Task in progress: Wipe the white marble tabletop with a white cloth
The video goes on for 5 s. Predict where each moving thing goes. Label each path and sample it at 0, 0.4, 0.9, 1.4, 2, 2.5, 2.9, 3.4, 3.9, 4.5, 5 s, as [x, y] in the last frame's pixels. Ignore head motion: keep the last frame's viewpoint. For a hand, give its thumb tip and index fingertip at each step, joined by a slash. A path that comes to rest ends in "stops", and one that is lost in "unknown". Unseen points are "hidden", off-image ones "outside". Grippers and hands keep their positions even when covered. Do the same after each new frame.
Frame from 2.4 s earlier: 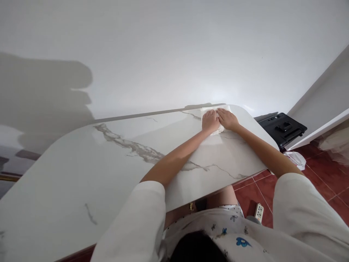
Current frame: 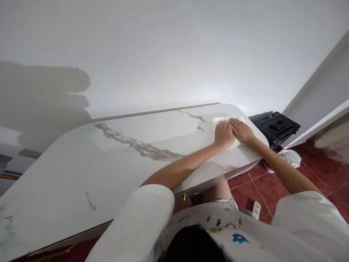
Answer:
white cloth: [229, 132] [250, 139] [243, 117] [220, 109] [146, 141] outside [66, 157] [97, 128] [74, 153] [41, 221] [102, 156]
left hand: [231, 130]/[229, 122] [252, 137]/[252, 129] [244, 116]/[245, 112] [220, 107]/[222, 105] [142, 141]/[148, 130] outside/[4, 201] [49, 157]/[65, 144] [81, 127]/[97, 120] [56, 154]/[71, 141] [22, 226]/[38, 198] [88, 156]/[98, 141]
right hand: [232, 128]/[228, 121] [253, 134]/[250, 128] [245, 114]/[243, 111] [222, 105]/[221, 103] [144, 138]/[146, 130] outside [50, 157]/[57, 144] [85, 127]/[91, 120] [53, 155]/[64, 140] [23, 227]/[26, 201] [90, 155]/[93, 142]

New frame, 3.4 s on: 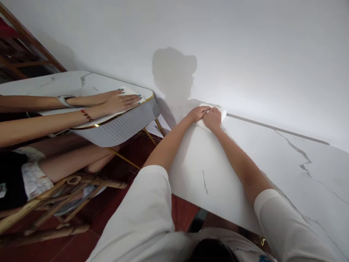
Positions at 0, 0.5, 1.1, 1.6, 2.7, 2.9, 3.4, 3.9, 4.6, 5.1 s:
white cloth: [210, 116] [197, 129] [179, 169] [210, 141] [223, 118] [228, 119] [231, 126] [224, 144] [213, 182] [240, 178]
left hand: [206, 113]/[213, 111] [192, 125]/[198, 120] [174, 167]/[181, 152] [206, 137]/[212, 129] unknown
right hand: [207, 113]/[210, 109] [192, 126]/[198, 119] [177, 169]/[180, 152] [209, 138]/[211, 128] [223, 115]/[224, 113] [229, 117]/[229, 115] [231, 124]/[233, 117] [224, 143]/[227, 132] [216, 185]/[216, 164] [245, 180]/[243, 162]

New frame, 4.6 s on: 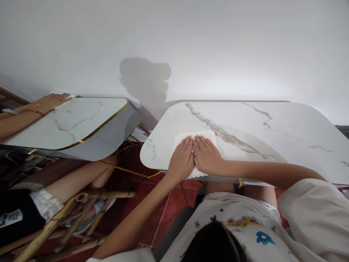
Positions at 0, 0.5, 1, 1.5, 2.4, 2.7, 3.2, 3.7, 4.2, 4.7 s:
white cloth: [194, 154] [216, 145] [215, 118] [218, 106] [227, 120] [224, 129] [220, 151] [240, 147] [235, 122] [232, 110]
left hand: [192, 152]/[195, 138] [214, 144]/[215, 132] [212, 114]/[215, 110] [215, 103]/[218, 102] [226, 117]/[229, 111] [222, 125]/[224, 118] [217, 150]/[220, 136] [236, 145]/[240, 133] [233, 119]/[236, 113] [229, 106]/[232, 103]
right hand: [195, 155]/[193, 140] [218, 145]/[215, 133] [216, 117]/[213, 109] [219, 104]/[216, 99] [228, 119]/[227, 111] [225, 128]/[224, 119] [221, 151]/[218, 137] [241, 147]/[237, 134] [237, 120]/[233, 113] [234, 107]/[230, 102]

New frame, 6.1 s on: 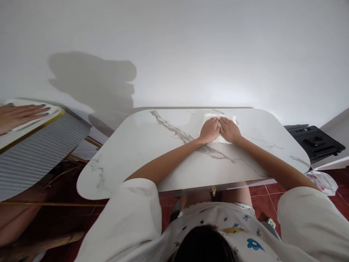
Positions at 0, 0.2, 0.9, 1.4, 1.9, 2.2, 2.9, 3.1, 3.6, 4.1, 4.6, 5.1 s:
white cloth: [220, 128] [221, 136] [234, 162] [244, 143] [233, 121] [230, 116] [237, 112] [239, 114] [243, 126] [249, 150] [268, 153] [257, 129]
left hand: [217, 125]/[220, 120] [218, 134]/[221, 126] [232, 160]/[236, 145] [242, 140]/[246, 131] [231, 119]/[234, 115] [229, 113]/[230, 111] [236, 110]/[237, 109] [238, 112]/[240, 111] [241, 124]/[243, 119] [247, 149]/[251, 137] [268, 152]/[269, 141] [257, 126]/[257, 121]
right hand: [221, 126]/[219, 119] [222, 135]/[219, 126] [236, 162]/[231, 147] [246, 142]/[243, 132] [234, 120]/[232, 113] [231, 114]/[228, 108] [238, 111]/[235, 106] [240, 113]/[238, 108] [244, 125]/[242, 118] [251, 151]/[247, 137] [271, 153]/[265, 140] [259, 127]/[255, 120]

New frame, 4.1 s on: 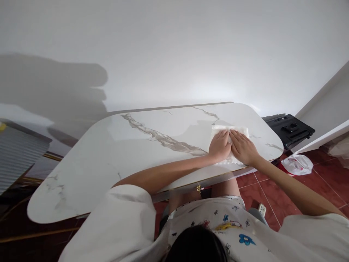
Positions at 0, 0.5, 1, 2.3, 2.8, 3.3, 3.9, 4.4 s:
white cloth: [230, 143] [248, 144] [237, 122] [233, 108] [242, 122] [259, 141] [262, 126] [244, 111]
left hand: [228, 142]/[231, 131] [247, 143]/[248, 132] [236, 120]/[237, 115] [235, 107]/[235, 104] [244, 121]/[244, 115] [261, 140]/[260, 130] [264, 123]/[265, 119] [244, 109]/[246, 106]
right hand: [231, 144]/[227, 131] [250, 143]/[245, 132] [239, 120]/[235, 114] [236, 107]/[233, 103] [246, 121]/[243, 114] [262, 140]/[258, 131] [265, 124]/[262, 118] [246, 109]/[245, 105]

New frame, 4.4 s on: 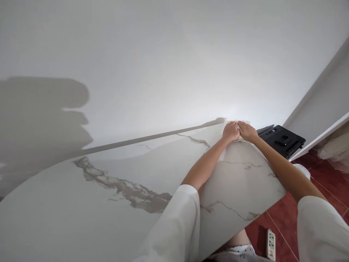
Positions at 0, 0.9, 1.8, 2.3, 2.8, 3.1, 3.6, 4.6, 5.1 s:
white cloth: [237, 130] [167, 143] [48, 235] outside [124, 201] [121, 174] [136, 150] [143, 194] [146, 238]
left hand: [237, 128]/[238, 124] [162, 143]/[166, 134] [30, 249]/[45, 213] outside [119, 199]/[118, 183] [113, 172]/[117, 161] [131, 146]/[134, 140] [137, 193]/[140, 174] [141, 237]/[140, 209]
right hand: [239, 128]/[236, 123] [166, 142]/[164, 135] [33, 242]/[40, 215] outside [125, 201]/[117, 186] [119, 173]/[113, 163] [135, 147]/[132, 139] [140, 196]/[139, 177] [147, 240]/[138, 215]

